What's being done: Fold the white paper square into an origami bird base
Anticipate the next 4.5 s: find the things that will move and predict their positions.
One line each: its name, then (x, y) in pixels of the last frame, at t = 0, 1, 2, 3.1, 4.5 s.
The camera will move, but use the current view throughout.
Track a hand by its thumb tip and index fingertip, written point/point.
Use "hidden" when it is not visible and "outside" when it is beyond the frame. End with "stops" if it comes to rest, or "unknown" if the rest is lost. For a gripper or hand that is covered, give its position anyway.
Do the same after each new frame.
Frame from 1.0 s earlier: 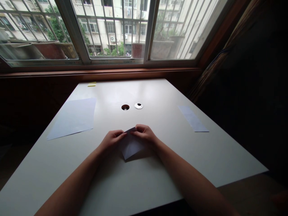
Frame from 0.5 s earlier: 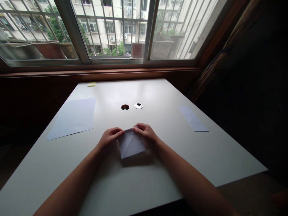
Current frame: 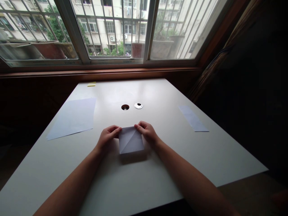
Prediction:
folded white paper square: (130, 140) (122, 138) (125, 132) (127, 137) (124, 130)
left hand: (121, 128)/(122, 131) (116, 124)/(117, 127) (123, 132)/(122, 123) (122, 135)/(123, 130) (116, 128)/(115, 125)
right hand: (136, 125)/(139, 131) (133, 129)/(134, 131) (136, 125)/(138, 129) (132, 135)/(133, 136) (136, 127)/(137, 130)

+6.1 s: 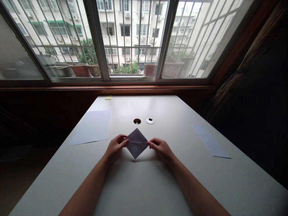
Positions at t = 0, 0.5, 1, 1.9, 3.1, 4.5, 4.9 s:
folded white paper square: (136, 143) (136, 143) (137, 146) (134, 146) (140, 138) (138, 147) (143, 157)
left hand: (129, 140)/(128, 138) (129, 142)/(129, 136) (132, 144)/(131, 138) (132, 145)/(130, 139) (132, 141)/(128, 133) (132, 147)/(134, 143) (135, 148)/(136, 144)
right hand: (148, 143)/(148, 146) (148, 142)/(148, 145) (142, 147)/(143, 148) (146, 145)/(147, 148) (148, 141)/(150, 146) (146, 146)/(143, 145) (148, 145)/(147, 144)

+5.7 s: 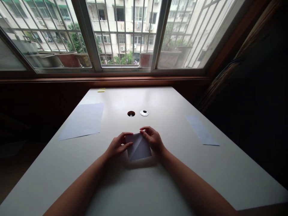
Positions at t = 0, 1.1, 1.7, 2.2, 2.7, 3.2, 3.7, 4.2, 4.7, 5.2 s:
folded white paper square: (138, 147) (133, 148) (130, 147) (134, 137) (136, 148) (138, 146) (141, 145) (142, 146) (141, 147) (139, 149)
left hand: (132, 144)/(132, 135) (131, 141)/(130, 138) (129, 138)/(127, 134) (123, 132)/(123, 134) (128, 137)/(128, 139) (130, 138)/(129, 134) (130, 139)/(131, 136) (131, 140)/(131, 137) stops
right hand: (141, 132)/(140, 130) (137, 139)/(135, 130) (136, 141)/(135, 132) (141, 133)/(141, 127) (139, 135)/(139, 133) (141, 132)/(141, 131) (143, 130)/(143, 130) (143, 131)/(142, 131) (142, 131)/(142, 131) (140, 133)/(140, 133)

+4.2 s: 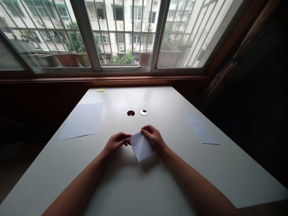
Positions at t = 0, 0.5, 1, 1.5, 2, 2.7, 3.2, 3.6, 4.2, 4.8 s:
folded white paper square: (142, 146) (141, 146) (139, 148) (137, 151) (139, 147) (137, 145) (135, 137) (137, 134) (137, 132) (137, 135)
left hand: (131, 139)/(131, 136) (131, 139)/(131, 137) (132, 141)/(132, 137) (132, 140)/(131, 142) (130, 136)/(129, 141) (132, 140)/(129, 129) (134, 144)/(125, 125) (131, 137)/(122, 123) (126, 134)/(124, 126) (134, 146)/(136, 142)
right hand: (142, 131)/(142, 130) (142, 131)/(142, 130) (140, 132)/(140, 132) (138, 135)/(138, 134) (141, 131)/(141, 131) (139, 134)/(140, 128) (139, 135)/(140, 126) (142, 130)/(144, 125) (146, 127)/(147, 123) (143, 130)/(143, 126)

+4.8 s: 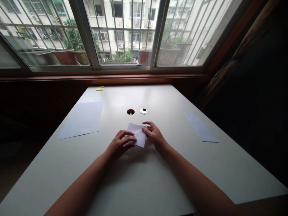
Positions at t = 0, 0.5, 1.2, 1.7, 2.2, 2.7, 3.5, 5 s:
left hand: (134, 145)/(137, 140) (134, 145)/(136, 141) (131, 142)/(133, 141) (129, 140)/(133, 140) (130, 144)/(134, 146) (127, 148)/(136, 147) (130, 144)/(130, 144) (135, 152)/(144, 151)
right hand: (143, 128)/(143, 124) (142, 130)/(141, 126) (140, 139)/(133, 138) (141, 140)/(137, 140) (141, 139)/(139, 141) (140, 138)/(139, 131) (139, 142)/(138, 141) (140, 133)/(142, 137)

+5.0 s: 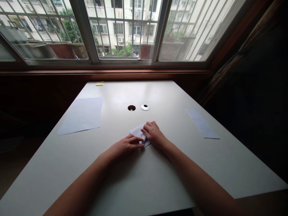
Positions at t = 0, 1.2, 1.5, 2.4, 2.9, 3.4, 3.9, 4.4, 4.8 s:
folded white paper square: (140, 134) (136, 128) stops
left hand: (137, 148)/(146, 148) (134, 143)/(142, 139) (134, 143)/(141, 139) (134, 141)/(140, 136) (133, 141)/(140, 139) (134, 143)/(140, 140) (132, 142)/(140, 140) (131, 145)/(139, 144) (133, 144)/(139, 143)
right hand: (142, 130)/(144, 133) (142, 132)/(140, 130) (141, 131)/(139, 129) (140, 132)/(136, 129) stops

